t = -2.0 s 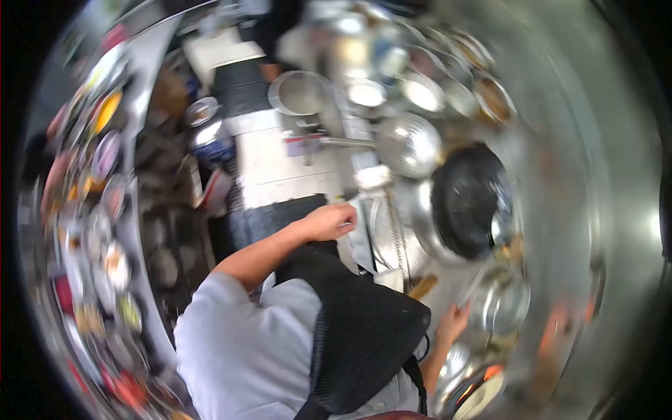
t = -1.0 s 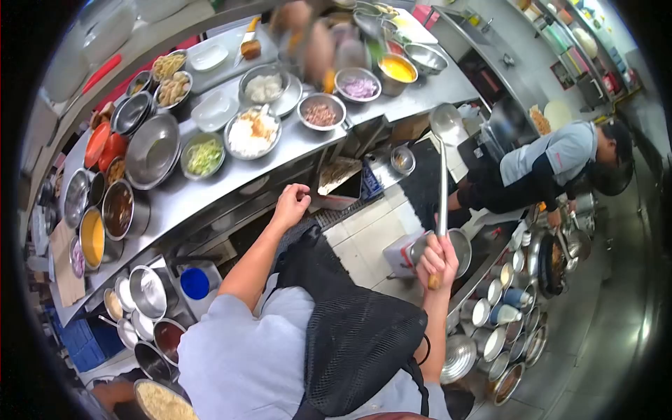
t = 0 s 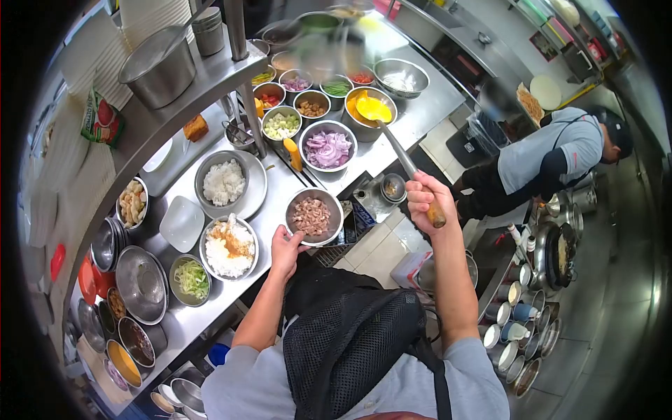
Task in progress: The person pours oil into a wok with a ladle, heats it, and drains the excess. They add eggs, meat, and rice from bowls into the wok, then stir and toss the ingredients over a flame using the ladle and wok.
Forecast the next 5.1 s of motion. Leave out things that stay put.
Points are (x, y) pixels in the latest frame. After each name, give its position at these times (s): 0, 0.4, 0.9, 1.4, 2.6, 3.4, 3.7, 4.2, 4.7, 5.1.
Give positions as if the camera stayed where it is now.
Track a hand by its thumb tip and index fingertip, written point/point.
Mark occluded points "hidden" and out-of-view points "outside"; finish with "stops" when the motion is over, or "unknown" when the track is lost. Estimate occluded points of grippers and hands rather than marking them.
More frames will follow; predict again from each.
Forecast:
long steel ladle with wooden grip: (399, 150) (417, 156) (470, 239) (489, 402) outside outside outside outside outside outside
small steel meat bowl: (313, 216) (340, 205) (403, 180) (483, 318) outside outside outside outside (457, 327) (329, 234)
left hand: (302, 232)/(292, 236) (329, 219)/(319, 220) (397, 187)/(392, 185) (473, 325)/(473, 319) (482, 417)/(484, 417) outside outside outside (442, 338)/(441, 334) (329, 264)/(323, 255)
right hand: (421, 174)/(419, 175) (435, 187)/(431, 180) (485, 301)/(476, 276) outside/(474, 415) outside outside outside outside outside outside

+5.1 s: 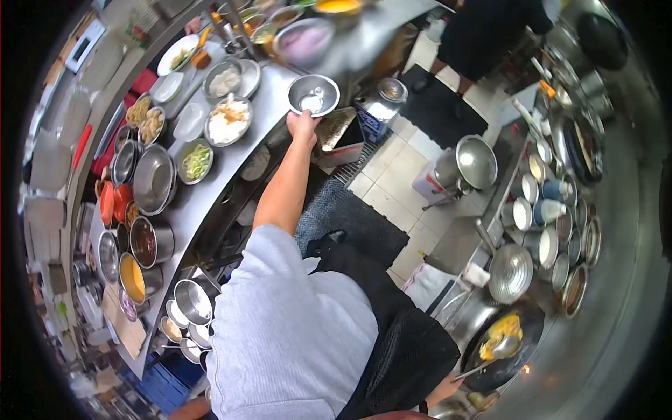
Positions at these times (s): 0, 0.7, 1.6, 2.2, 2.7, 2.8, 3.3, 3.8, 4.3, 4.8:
long steel ladle with wooden grip: (479, 367) (467, 368) (480, 382) (491, 371) (501, 362) (501, 360) (499, 365) (490, 379) (453, 396) (485, 394)
small steel meat bowl: (313, 96) (288, 68) stops
steel bowl for seasoned rice: (228, 121) (229, 123) (428, 202) (489, 242) (515, 252) (519, 258) (525, 284) (530, 322) (510, 350) (535, 322)
left hand: (311, 110)/(306, 106) (228, 138)/(229, 139) (407, 212)/(410, 204) (470, 237)/(476, 233) (504, 240)/(510, 239) (509, 246)/(515, 246) (518, 271)/(522, 272) (526, 314)/(529, 313) (512, 341)/(513, 344) (532, 309)/(540, 309)
right hand: (457, 374)/(467, 375) (459, 371)/(451, 375) (451, 387)/(463, 390) (472, 386)/(471, 383) (485, 377)/(484, 371) (483, 374)/(483, 370) (475, 367)/(474, 373) (460, 382)/(472, 387) (411, 412)/(429, 410) (448, 400)/(460, 405)

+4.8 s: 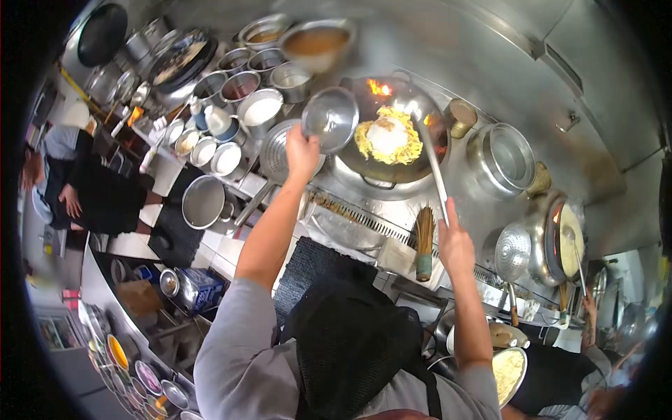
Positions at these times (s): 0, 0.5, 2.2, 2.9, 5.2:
long steel ladle with wooden grip: (435, 168) (399, 167) hidden (400, 196) hidden
steel bowl for seasoned rice: (330, 120) (182, 268) (229, 419) hidden hidden
steel bowl for plain rice: outside outside outside (163, 396) outside
left hand: (309, 136)/(306, 125) (185, 292)/(181, 285) outside (185, 407)/(185, 408) outside
right hand: (442, 226)/(452, 202) (412, 196)/(425, 176) (420, 227)/(420, 206) (419, 227)/(424, 210) (399, 183)/(398, 174)

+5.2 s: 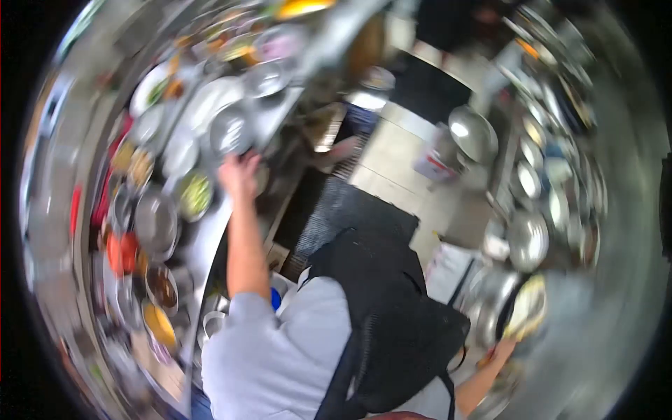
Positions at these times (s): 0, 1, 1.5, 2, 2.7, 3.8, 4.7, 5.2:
long steel ladle with wooden grip: hidden (525, 350) (545, 344) (514, 355) (507, 338) (503, 356) (520, 336) (532, 336)
folded white cloth: (496, 247) (514, 274) (510, 313) (503, 310) (488, 303) (488, 302) (508, 303) (509, 304)
left hand: (234, 155)/(237, 155) (525, 281)/(523, 271) (523, 308)/(515, 315) (512, 313)/(511, 314) (499, 310)/(498, 309) (504, 310)/(502, 310) (516, 307)/(515, 307) (515, 308)/(515, 308)
right hand: (509, 336)/(511, 332) (504, 371)/(510, 367) (524, 355)/(529, 355) (485, 373)/(494, 372) (484, 358)/(494, 356) (488, 389)/(492, 380) (500, 349)/(504, 349) (513, 349)/(519, 349)

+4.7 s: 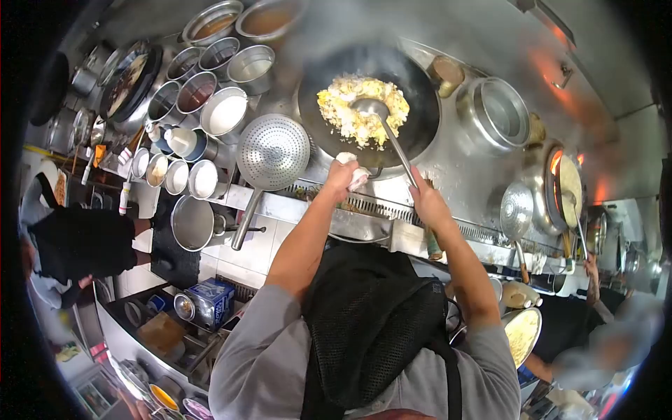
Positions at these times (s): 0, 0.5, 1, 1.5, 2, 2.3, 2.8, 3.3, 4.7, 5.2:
long steel ladle with wooden grip: (398, 149) (398, 128) (408, 131) (386, 161) (387, 141) (382, 156) (401, 136) (398, 131) (403, 183) (406, 216)
black wok: (369, 105) (368, 106) (365, 104) (364, 106) (365, 105) (365, 103) (366, 103) (367, 105) (364, 130) (365, 138)
folded white cloth: (353, 170) (354, 168) (353, 168) (352, 168) (352, 167) (351, 168) (351, 168) (351, 168) (357, 206) (348, 222)
left hand: (357, 161)/(358, 159) (358, 162)/(359, 158) (356, 163)/(359, 160) (357, 162)/(358, 160) (356, 163)/(358, 159) (356, 162)/(358, 159) (356, 163)/(358, 161) (355, 161)/(358, 160) (360, 199)/(363, 199) (350, 212)/(352, 206)
right hand: (417, 190)/(419, 173) (418, 168)/(420, 148) (423, 183)/(425, 162) (412, 202)/(413, 181) (410, 193)/(410, 171) (409, 199)/(409, 180) (412, 180)/(414, 163) (405, 174)/(410, 151) (435, 231)/(433, 207) (443, 258)/(438, 238)

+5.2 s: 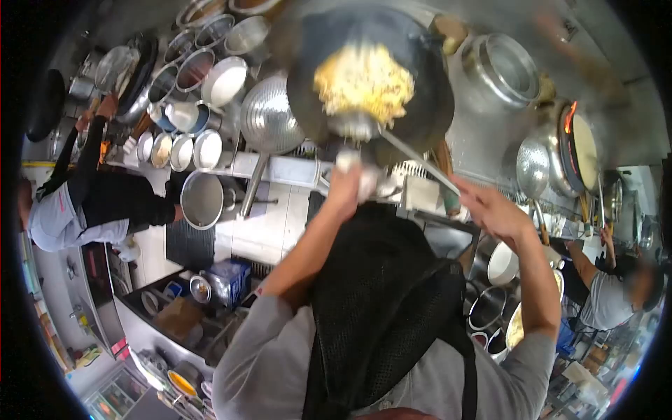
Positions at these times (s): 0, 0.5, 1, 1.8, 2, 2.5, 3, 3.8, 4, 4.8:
long steel ladle with wooden grip: (418, 159) (407, 139) (429, 173) (455, 44) outside outside (380, 16) (461, 28) (394, 12) (377, 16)
black wok: (370, 89) (369, 101) (369, 103) (378, 55) (375, 57) (363, 57) stops
folded white cloth: (358, 174) (355, 205) (352, 193) (364, 124) stops
left hand: (359, 162)/(361, 157) (359, 189)/(359, 181) (356, 182)/(359, 174) (370, 117)/(369, 112) (370, 116)/(367, 111) (368, 118)/(368, 114) stops
right hand: (462, 202)/(455, 182) (434, 183)/(434, 157) (481, 212)/(470, 190) (469, 15)/(469, 23) outside outside (365, 8)/(374, 21) outside/(491, 6) outside outside

